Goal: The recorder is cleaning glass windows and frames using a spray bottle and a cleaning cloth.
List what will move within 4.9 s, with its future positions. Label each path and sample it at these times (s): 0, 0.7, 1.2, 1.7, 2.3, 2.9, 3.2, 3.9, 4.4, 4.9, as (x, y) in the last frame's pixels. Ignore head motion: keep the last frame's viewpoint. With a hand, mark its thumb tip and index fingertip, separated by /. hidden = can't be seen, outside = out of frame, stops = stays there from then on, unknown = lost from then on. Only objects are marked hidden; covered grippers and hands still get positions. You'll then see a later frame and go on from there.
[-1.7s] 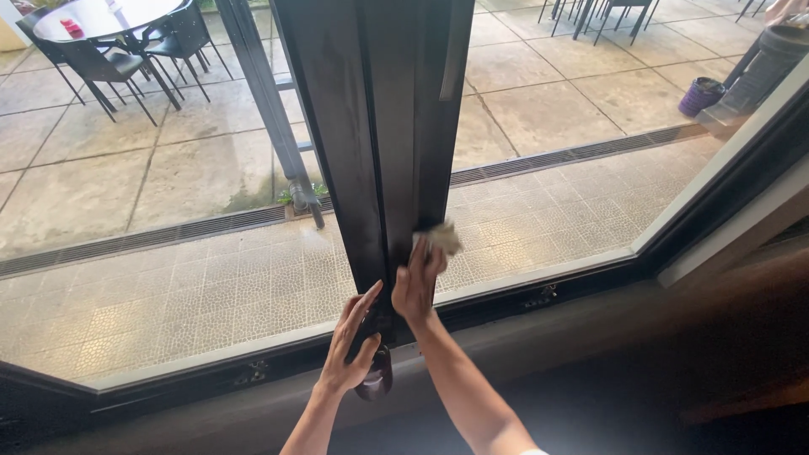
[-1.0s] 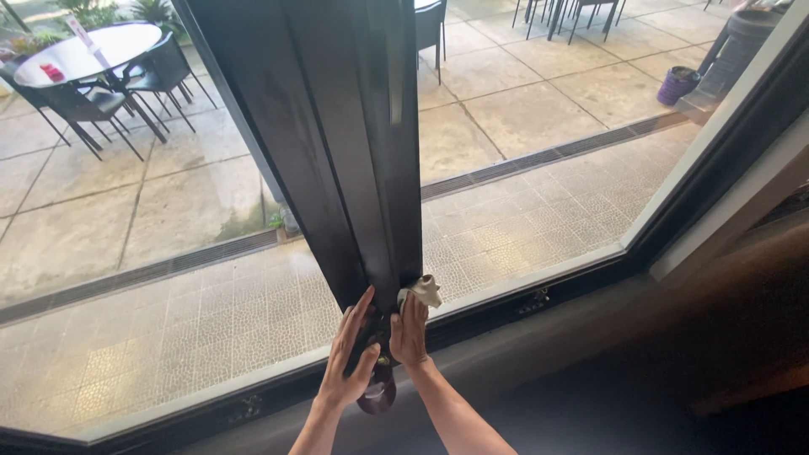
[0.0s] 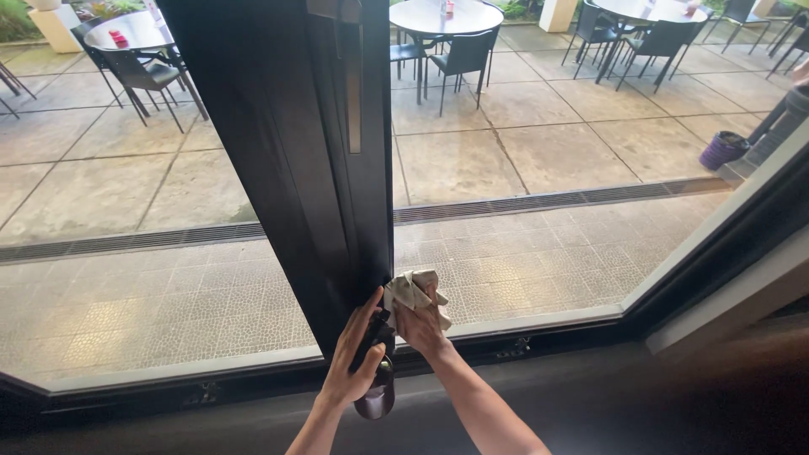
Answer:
beige cleaning cloth: (418, 294) (445, 194) (431, 266) (484, 143) (444, 248) (447, 269) (455, 291) (471, 172) (509, 234) (657, 171)
brown spray bottle with black trigger: (375, 383) (416, 367) (432, 368) (446, 364) (456, 369) (443, 361) (438, 362) (441, 357) (477, 344) (505, 335)
left hand: (383, 341)/(375, 291) (413, 333)/(409, 282) (431, 333)/(429, 291) (446, 333)/(443, 291) (455, 336)/(450, 294) (446, 325)/(435, 284) (441, 327)/(434, 286) (440, 323)/(430, 273) (474, 318)/(470, 262) (503, 308)/(494, 258)
right hand: (395, 301)/(392, 283) (411, 205)/(406, 181) (427, 278)/(422, 277) (442, 163)/(448, 144) (468, 251)/(451, 247) (447, 284)/(439, 276) (452, 308)/(439, 303) (425, 198)/(443, 158) (490, 226)/(488, 215) (614, 162)/(660, 132)

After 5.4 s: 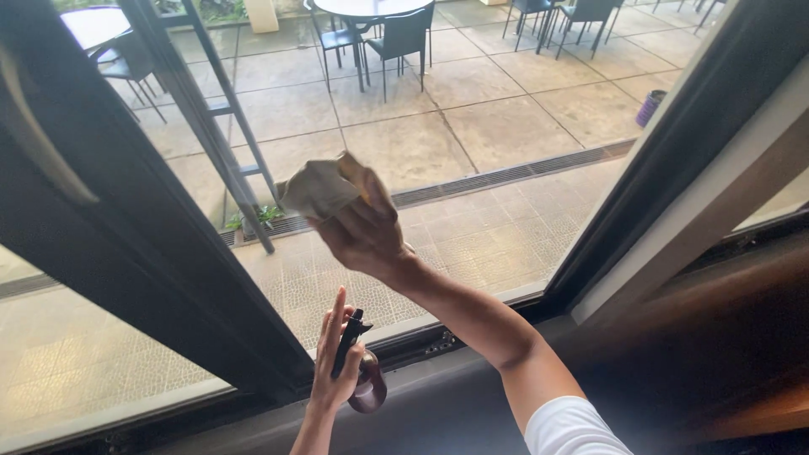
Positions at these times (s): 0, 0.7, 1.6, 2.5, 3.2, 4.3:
beige cleaning cloth: (331, 190) (564, 181) (319, 198) (582, 125) (629, 119) (293, 255)
brown spray bottle with black trigger: (367, 378) (399, 356) (374, 372) (395, 358) (414, 351) (347, 388)
left hand: (359, 347)/(339, 290) (399, 327)/(387, 275) (371, 345)/(355, 289) (397, 334)/(386, 278) (415, 326)/(403, 274) (349, 358)/(332, 311)
right hand: (309, 214)/(305, 201) (558, 169)/(589, 141) (316, 211)/(302, 201) (552, 127)/(585, 89) (602, 120)/(644, 93) (295, 280)/(280, 266)

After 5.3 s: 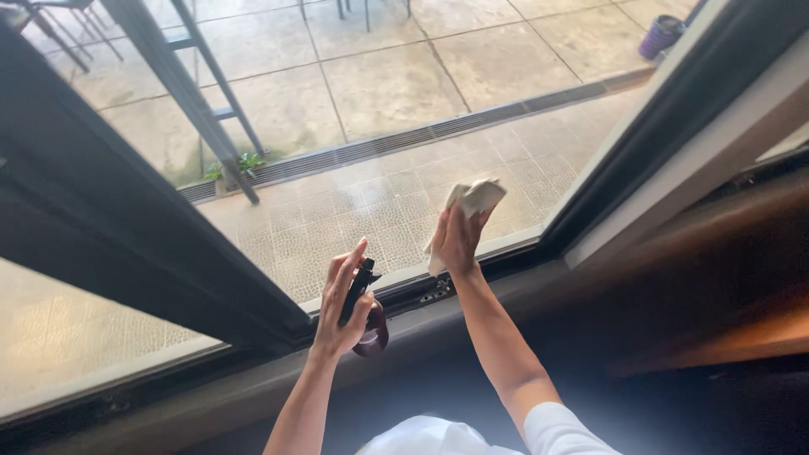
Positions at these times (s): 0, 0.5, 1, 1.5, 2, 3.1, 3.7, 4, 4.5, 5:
beige cleaning cloth: (469, 209) (487, 215) (583, 142) (543, 217) (623, 109) (711, 43) (641, 125) (586, 182) (700, 56) (563, 217)
brown spray bottle with black trigger: (370, 324) (429, 298) (466, 288) (472, 282) (477, 282) (539, 260) (569, 245) (570, 247) (562, 252) (549, 260)
left hand: (368, 299)/(362, 244) (427, 274)/(424, 218) (465, 265)/(464, 210) (470, 263)/(470, 206) (476, 258)/(475, 206) (538, 239)/(542, 183) (570, 224)/(580, 165) (568, 224)/(579, 167) (560, 229)/(571, 173) (547, 241)/(561, 189)
right hand: (443, 211)/(454, 197) (467, 216)/(483, 195) (557, 149)/(592, 124) (542, 207)/(572, 195) (577, 130)/(613, 104) (662, 69)/(691, 30) (602, 143)/(624, 116) (556, 191)/(576, 169) (645, 85)/(682, 42) (541, 219)/(561, 206)

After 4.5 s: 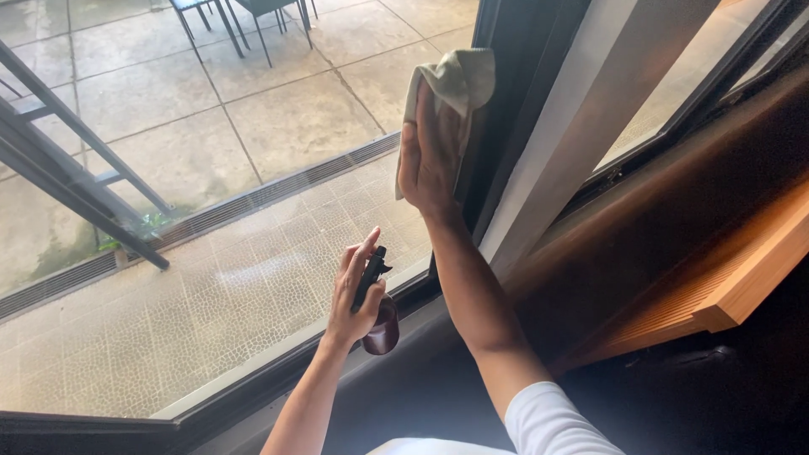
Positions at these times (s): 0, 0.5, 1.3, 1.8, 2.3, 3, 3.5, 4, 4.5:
beige cleaning cloth: (449, 101) (427, 253) (401, 213) (364, 272) (373, 314) (278, 312) (386, 284) (253, 325) (397, 253)
brown spray bottle with black trigger: (380, 318) (371, 329) (307, 370) (278, 399) (258, 428) outside outside (219, 449) (223, 442)
left hand: (379, 291)/(375, 230) (371, 306)/(372, 248) (305, 351)/(307, 289) (275, 383)/(280, 319) (261, 410)/(271, 346) (221, 437)/(224, 374) (225, 426)/(218, 374) (224, 422)/(216, 367) (231, 410)/(216, 361)
right hand: (410, 135)/(426, 90) (403, 261)/(424, 241) (370, 236)/(388, 206) (337, 280)/(342, 270) (395, 298)/(417, 284) (265, 315)/(265, 307) (382, 275)/(406, 251) (253, 330)/(243, 335) (391, 252)/(406, 225)

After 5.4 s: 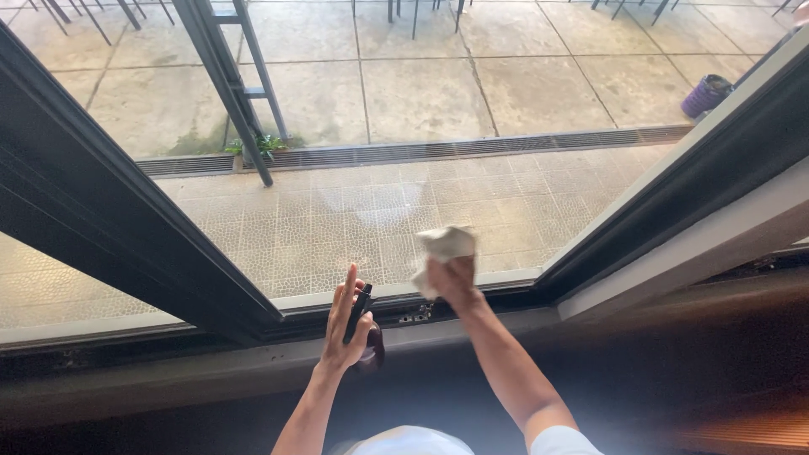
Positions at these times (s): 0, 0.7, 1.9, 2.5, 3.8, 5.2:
beige cleaning cloth: (445, 250) (461, 257) (360, 281) (418, 287) (394, 284) (470, 311)
brown spray bottle with black trigger: (370, 343) (338, 334) (275, 366) (283, 365) (293, 353) (387, 360)
left hand: (369, 319)/(352, 267) (342, 308)/(325, 262) (279, 339)/(266, 291) (278, 340)/(271, 291) (294, 335)/(301, 283) (400, 339)/(432, 297)
right hand: (429, 247)/(421, 248) (413, 270)/(419, 263) (343, 291)/(339, 294) (404, 275)/(402, 276) (376, 276)/(380, 273) (493, 298)/(503, 287)

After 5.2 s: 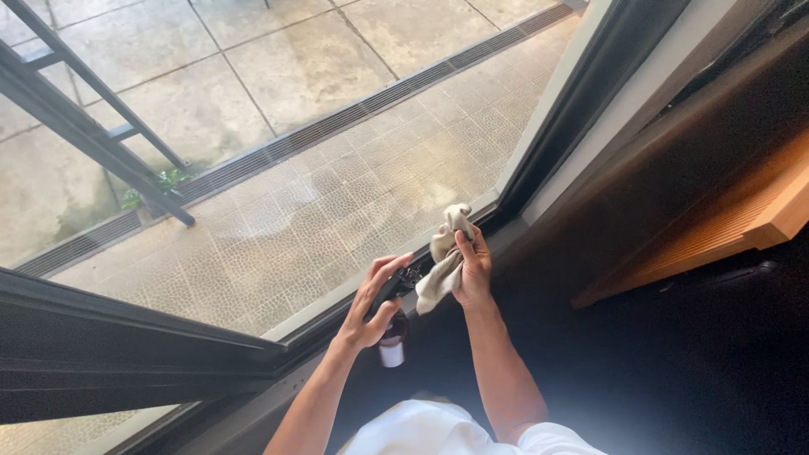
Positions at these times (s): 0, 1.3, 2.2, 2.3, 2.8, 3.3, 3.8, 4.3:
beige cleaning cloth: (445, 255) (457, 296) (465, 261) (465, 262) (481, 258) (494, 267) (505, 277) (509, 287)
brown spray bottle with black trigger: (391, 331) (402, 335) (405, 356) (407, 350) (404, 336) (399, 365) (428, 344) (460, 299)
left hand: (394, 308)/(407, 257) (400, 298)/(421, 266) (403, 305)/(444, 278) (398, 303)/(439, 283) (403, 306)/(429, 272) (394, 304)/(426, 289) (416, 294)/(449, 274) (473, 254)/(480, 228)
right hand: (460, 234)/(465, 222) (476, 270)/(470, 242) (508, 241)/(494, 226) (510, 239)/(496, 226) (495, 250)/(528, 230) (523, 229)/(528, 198) (533, 251)/(528, 224) (539, 292)/(513, 274)

